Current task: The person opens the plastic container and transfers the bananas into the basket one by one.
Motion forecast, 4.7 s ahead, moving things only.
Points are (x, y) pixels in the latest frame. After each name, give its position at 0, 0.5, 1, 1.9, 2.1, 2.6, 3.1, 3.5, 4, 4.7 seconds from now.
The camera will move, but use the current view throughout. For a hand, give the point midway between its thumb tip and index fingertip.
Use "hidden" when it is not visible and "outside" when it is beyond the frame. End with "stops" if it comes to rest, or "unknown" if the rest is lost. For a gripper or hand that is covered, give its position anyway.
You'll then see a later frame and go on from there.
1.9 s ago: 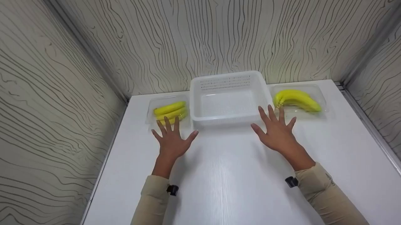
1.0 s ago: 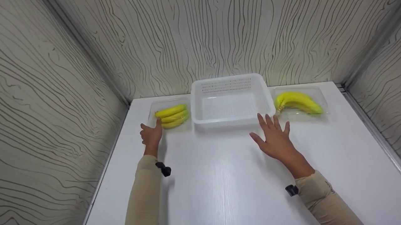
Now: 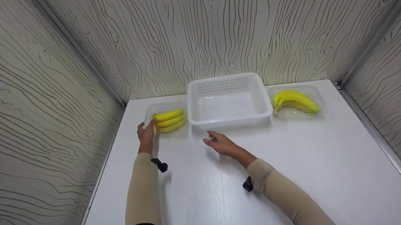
clear plastic clamshell container: (167, 119) (167, 121) (166, 121) (166, 126) (166, 128) (169, 134) (174, 143) (183, 147) (197, 148) (215, 148)
bunch of three yellow bananas: (170, 121) (170, 123) (168, 124) (167, 128) (167, 129) (171, 136) (175, 145) (183, 150) (197, 150) (215, 149)
left hand: (153, 127) (154, 128) (153, 130) (153, 136) (153, 138) (155, 144) (161, 150) (170, 153) (183, 153) (201, 153)
right hand: (211, 140) (190, 132) (190, 128) (188, 127) (189, 129) (193, 135) (198, 142) (206, 147) (222, 149) (242, 149)

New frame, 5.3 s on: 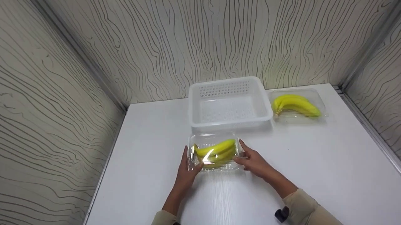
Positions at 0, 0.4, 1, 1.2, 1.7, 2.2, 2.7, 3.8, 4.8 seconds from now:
right hand: (241, 153) (239, 154) (237, 155) (237, 155) (236, 155) (236, 155) (237, 155) (233, 153) (221, 160)

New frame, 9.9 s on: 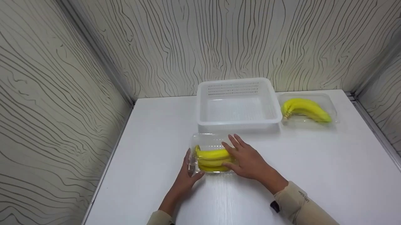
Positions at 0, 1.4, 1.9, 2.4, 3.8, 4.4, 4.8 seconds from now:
right hand: (227, 159) (235, 160) (235, 151) (240, 129) (241, 131) (243, 125) (242, 129)

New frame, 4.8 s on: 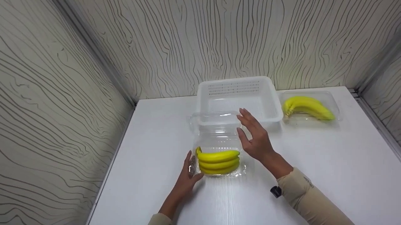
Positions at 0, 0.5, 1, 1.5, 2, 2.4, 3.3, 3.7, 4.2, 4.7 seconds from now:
right hand: (243, 128) (224, 155) (224, 164) (221, 168) (221, 168) (220, 162) (216, 165) stops

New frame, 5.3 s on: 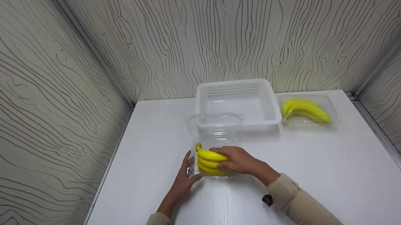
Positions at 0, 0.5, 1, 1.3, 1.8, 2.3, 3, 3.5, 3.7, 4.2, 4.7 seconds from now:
clear plastic clamshell container: (216, 148) (216, 147) (215, 148) (214, 148) (205, 149) (196, 149) (184, 149) (179, 148) (178, 147) (174, 142) (178, 143)
bunch of three yellow bananas: (216, 161) (219, 153) (223, 148) (227, 149) (237, 145) (230, 140) (230, 134) (232, 127) (231, 124) (228, 114) (223, 104)
left hand: (202, 167) (202, 166) (203, 168) (202, 168) (194, 168) (186, 170) (175, 172) (169, 169) (169, 169) (165, 168) (166, 167)
right hand: (218, 164) (223, 156) (229, 152) (234, 153) (243, 150) (237, 144) (237, 137) (238, 130) (236, 127) (234, 116) (226, 104)

